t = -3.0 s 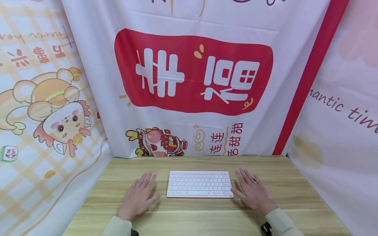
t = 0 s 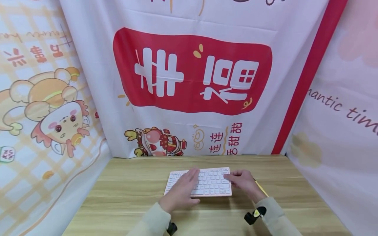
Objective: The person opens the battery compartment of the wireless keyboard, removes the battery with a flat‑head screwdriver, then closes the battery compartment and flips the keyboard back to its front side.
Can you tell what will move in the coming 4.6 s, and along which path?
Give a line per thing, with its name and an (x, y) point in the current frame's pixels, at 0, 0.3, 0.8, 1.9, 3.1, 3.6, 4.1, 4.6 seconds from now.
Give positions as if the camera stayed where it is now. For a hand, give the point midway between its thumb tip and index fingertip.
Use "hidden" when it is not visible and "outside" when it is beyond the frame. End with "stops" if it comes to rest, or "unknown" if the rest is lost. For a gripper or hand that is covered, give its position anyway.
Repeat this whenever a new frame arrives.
pink wireless keyboard: (199, 182) (198, 184) (198, 184) (179, 161) (195, 175) (197, 187) (197, 191) (198, 192)
small pink battery cover: hidden hidden hidden hidden (220, 163) (218, 174) (217, 177) (218, 178)
left hand: (196, 184) (208, 186) (207, 184) (176, 154) (160, 170) (164, 184) stops
right hand: (223, 176) (223, 177) (224, 175) (206, 179) (223, 173) (223, 184) (223, 189) (225, 185)

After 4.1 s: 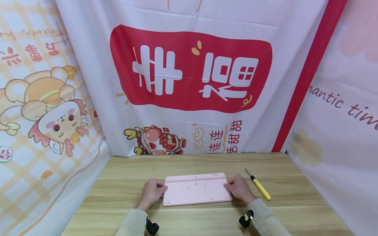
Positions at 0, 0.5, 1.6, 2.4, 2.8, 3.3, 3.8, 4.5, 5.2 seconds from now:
small pink battery cover: (217, 176) (217, 176) hidden hidden hidden hidden (219, 177) (214, 169) (213, 169)
left hand: (165, 187) (164, 185) (167, 179) stops
right hand: (222, 187) (224, 184) (213, 177) (213, 178) (213, 178) (214, 177) (213, 177) (213, 168) (210, 167)

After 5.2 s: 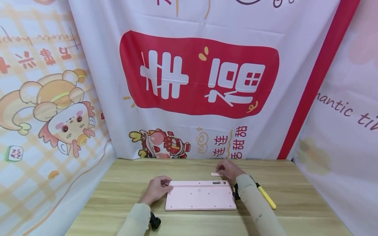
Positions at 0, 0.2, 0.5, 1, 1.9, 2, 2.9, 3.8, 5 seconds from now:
yellow-handled flat-head screwdriver: (264, 194) (264, 194) (264, 194) (264, 194) (263, 189) (263, 188) (240, 183) (228, 179) (232, 175)
right hand: (215, 171) (219, 166) (237, 167) (259, 187) (259, 191) (259, 190) (235, 184) (228, 181) (231, 177)

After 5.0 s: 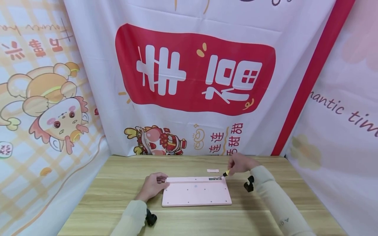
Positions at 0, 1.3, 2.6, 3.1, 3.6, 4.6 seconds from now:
yellow-handled flat-head screwdriver: (229, 172) (235, 178) (259, 184) (257, 188) (261, 191) (261, 191)
right hand: (227, 173) (233, 180) (253, 187) (252, 190) (248, 182) (212, 180)

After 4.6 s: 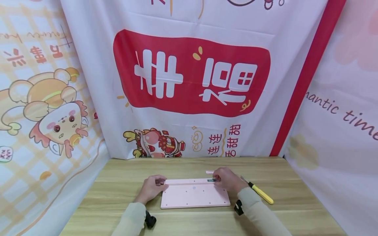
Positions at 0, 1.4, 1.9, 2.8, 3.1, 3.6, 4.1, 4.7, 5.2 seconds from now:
small green battery: (211, 180) (211, 181) (213, 178) (210, 169) stops
right hand: (211, 181) (211, 182) (214, 178) (209, 169) (209, 169) (209, 168) (212, 169) (211, 172) (212, 173)

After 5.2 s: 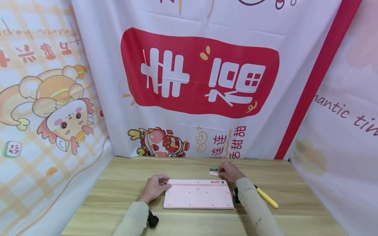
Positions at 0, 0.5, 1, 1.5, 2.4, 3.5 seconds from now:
small pink battery cover: (215, 173) (217, 174) (217, 180) stops
right hand: (215, 174) (220, 174) (218, 179) (219, 180) (217, 182) (215, 183)

